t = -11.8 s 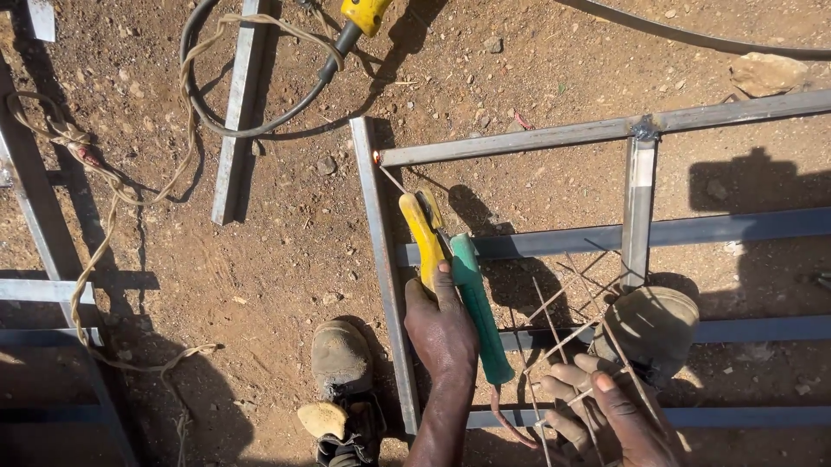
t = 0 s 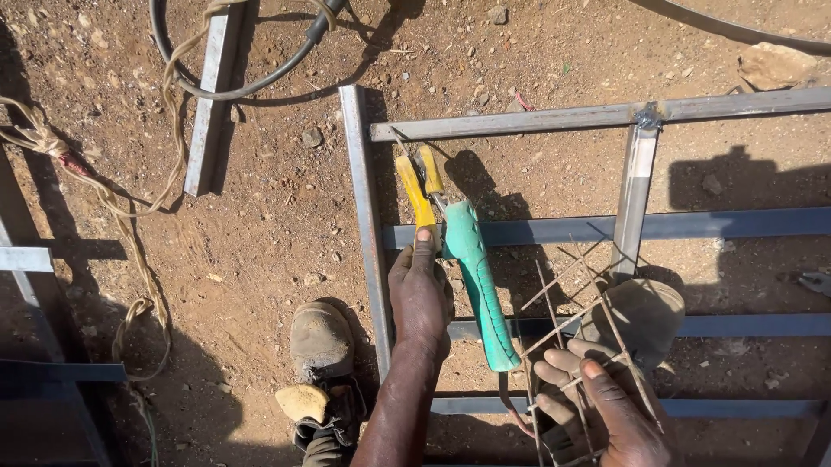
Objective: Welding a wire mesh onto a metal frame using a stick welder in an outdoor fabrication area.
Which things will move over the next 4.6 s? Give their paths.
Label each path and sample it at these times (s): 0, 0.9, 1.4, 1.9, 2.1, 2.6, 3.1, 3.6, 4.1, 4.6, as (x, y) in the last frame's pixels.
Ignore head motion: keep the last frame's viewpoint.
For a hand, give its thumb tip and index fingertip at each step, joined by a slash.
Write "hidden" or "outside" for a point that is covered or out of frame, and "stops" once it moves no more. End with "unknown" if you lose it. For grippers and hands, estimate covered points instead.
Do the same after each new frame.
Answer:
left hand: (423, 230)/(436, 250) (416, 236)/(434, 234) (422, 235)/(441, 246) (421, 235)/(437, 241) (422, 239)/(441, 255) (422, 228)/(438, 243) (423, 227)/(442, 244) (418, 227)/(436, 247) (424, 226)/(444, 238) (430, 229)/(452, 228)
right hand: (564, 284)/(535, 284) (561, 284)/(525, 284) (541, 290)/(513, 288) (546, 287)/(526, 283) (574, 338)/(554, 327) (527, 276)/(515, 276) (511, 271)/(503, 274) (518, 278)/(513, 281) (516, 266)/(512, 272) (519, 272)/(515, 276)

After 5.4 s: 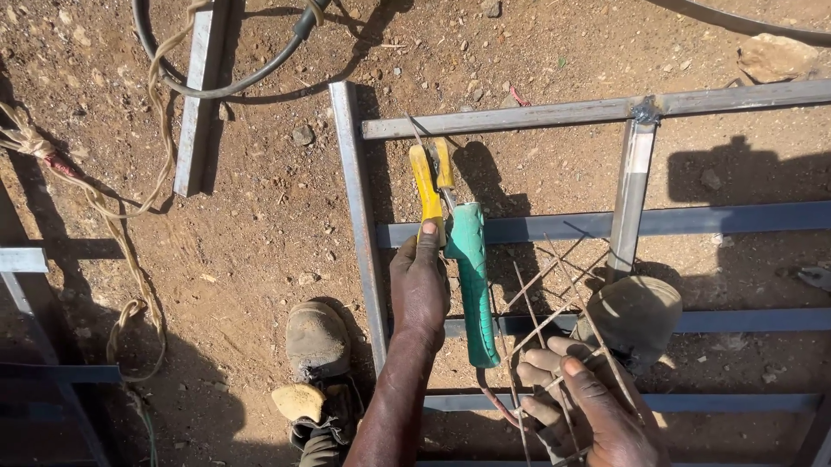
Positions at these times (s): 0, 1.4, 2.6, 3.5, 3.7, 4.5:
left hand: (429, 224)/(451, 226) (430, 218)/(450, 244) (432, 221)/(452, 233) (434, 215)/(448, 243) (435, 213)/(441, 251) (432, 216)/(436, 255)
right hand: (524, 280)/(521, 281) (516, 279)/(512, 281) (527, 301)/(520, 299) (529, 310)/(522, 305) (537, 311)/(529, 306) (540, 320)/(531, 313)

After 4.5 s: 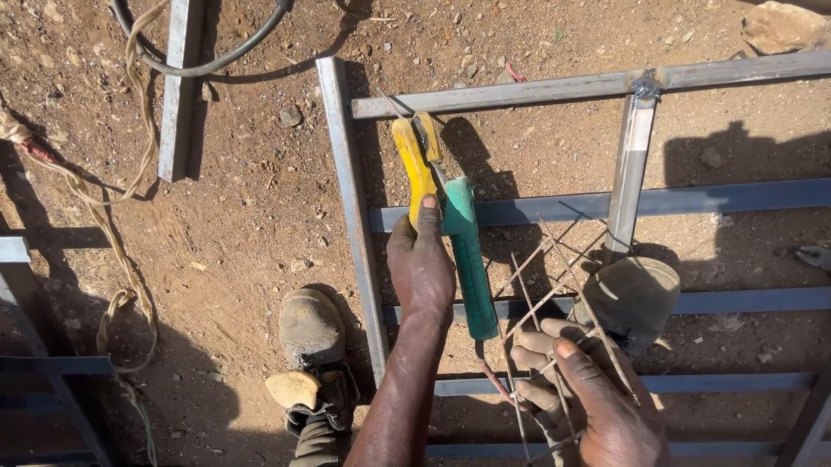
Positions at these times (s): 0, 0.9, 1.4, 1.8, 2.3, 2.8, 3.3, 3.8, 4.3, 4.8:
left hand: (424, 199)/(430, 240) (424, 205)/(432, 240) (415, 213)/(432, 243) (390, 219)/(416, 220) (385, 221)/(416, 235) (387, 221)/(415, 220) (397, 223)/(428, 238) (387, 219)/(410, 251) (387, 212)/(406, 251) (397, 214)/(414, 255)
right hand: (535, 303)/(527, 297) (552, 313)/(540, 304) (566, 317)/(552, 305) (557, 326)/(543, 311) (566, 317)/(552, 300) (568, 322)/(554, 306) (570, 333)/(557, 316) (561, 327)/(547, 306) (572, 318)/(556, 295) (567, 318)/(552, 294)

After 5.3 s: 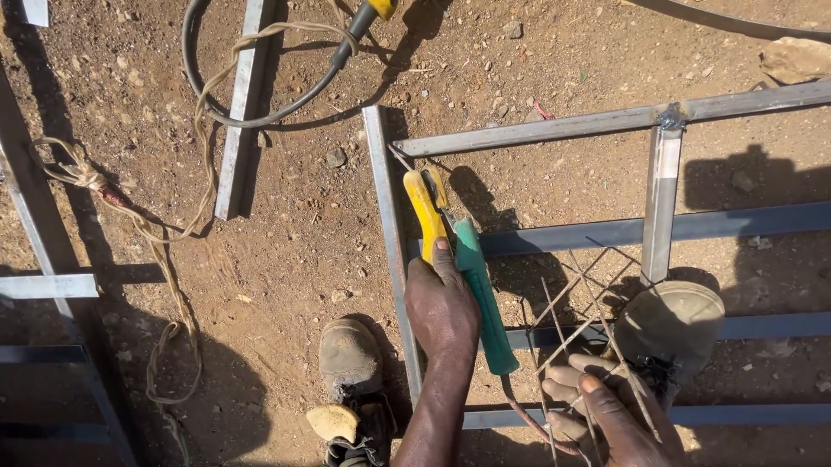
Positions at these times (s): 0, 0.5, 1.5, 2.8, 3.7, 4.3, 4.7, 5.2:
left hand: (433, 241)/(445, 282) (405, 252)/(440, 274) (434, 249)/(447, 285) stops
right hand: (598, 351)/(582, 325) (592, 362)/(577, 335) (580, 355)/(567, 325) (579, 359)/(566, 327) (585, 353)/(571, 318) (567, 375)/(557, 338) stops

